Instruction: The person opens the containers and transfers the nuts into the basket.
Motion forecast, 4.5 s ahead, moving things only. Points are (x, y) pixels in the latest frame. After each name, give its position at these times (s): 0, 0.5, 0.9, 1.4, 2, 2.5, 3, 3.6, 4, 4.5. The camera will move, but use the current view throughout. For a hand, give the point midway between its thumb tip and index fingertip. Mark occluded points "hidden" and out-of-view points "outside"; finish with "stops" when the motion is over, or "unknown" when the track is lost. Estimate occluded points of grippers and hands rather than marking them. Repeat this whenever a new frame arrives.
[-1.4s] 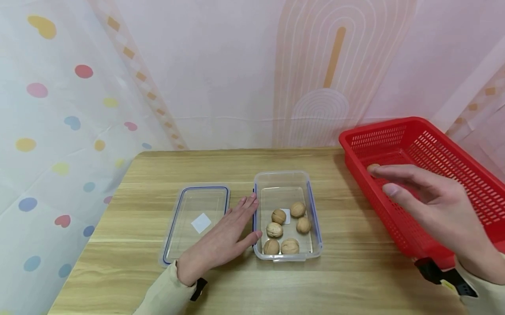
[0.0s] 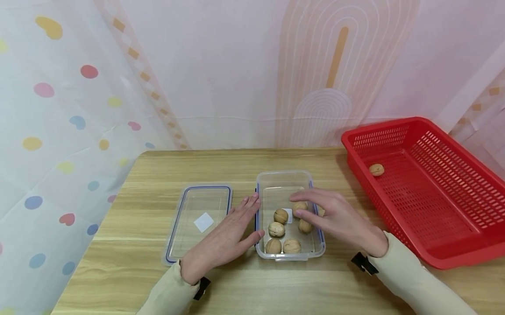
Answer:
brown walnut: (281, 216) (281, 216) (281, 216) (281, 216) (281, 216) (282, 215) (285, 213) (291, 214) (299, 216) (318, 215)
right hand: (282, 208) (272, 207) (268, 208) (265, 211) (266, 218) (267, 217) (271, 213) (279, 215) (287, 216) (304, 215)

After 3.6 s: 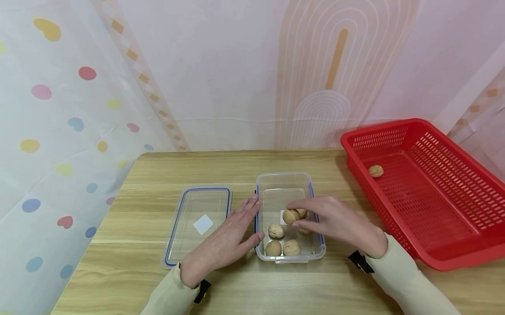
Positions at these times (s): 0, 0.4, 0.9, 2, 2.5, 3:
brown walnut: (291, 216) (299, 218) (317, 217) (381, 206) (404, 185) (406, 169)
right hand: (279, 217) (286, 218) (304, 217) (366, 209) (393, 187) (396, 169)

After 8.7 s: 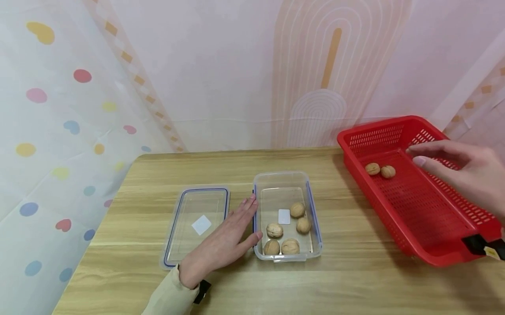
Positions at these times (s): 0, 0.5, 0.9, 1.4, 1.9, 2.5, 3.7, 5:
right hand: (398, 157) (386, 170) (365, 186) (328, 211) (296, 217) (269, 220) (258, 225) (263, 228)

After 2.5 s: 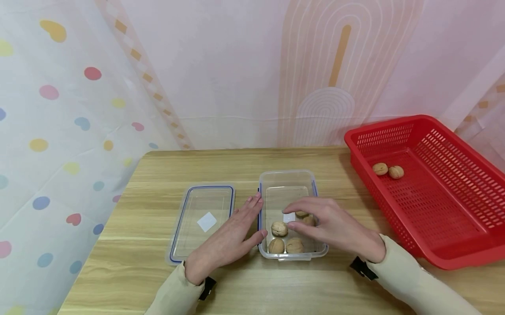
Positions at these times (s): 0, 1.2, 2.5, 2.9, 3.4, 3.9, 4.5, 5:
pale walnut: (279, 229) (279, 229) (282, 226) (286, 226) (293, 223) (303, 225) (319, 224) (337, 221)
right hand: (274, 219) (263, 223) (268, 227) (273, 225) (280, 225) (290, 225) (306, 224) (323, 222)

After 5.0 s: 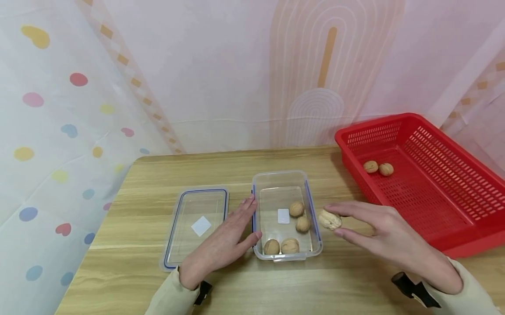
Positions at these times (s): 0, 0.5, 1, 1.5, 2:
pale walnut: (329, 220) (358, 216) (376, 204) (390, 188) (398, 168)
right hand: (317, 221) (343, 219) (363, 208) (374, 191) (389, 171)

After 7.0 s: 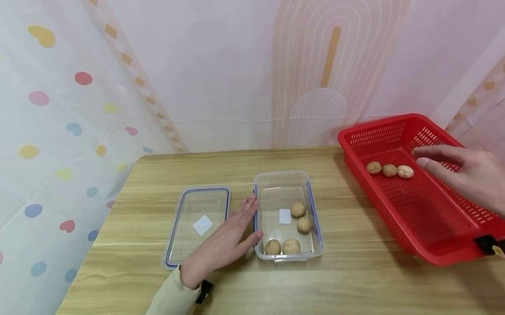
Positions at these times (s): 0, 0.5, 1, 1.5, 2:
right hand: (404, 156) (393, 167) (365, 184) (331, 208) (290, 224)

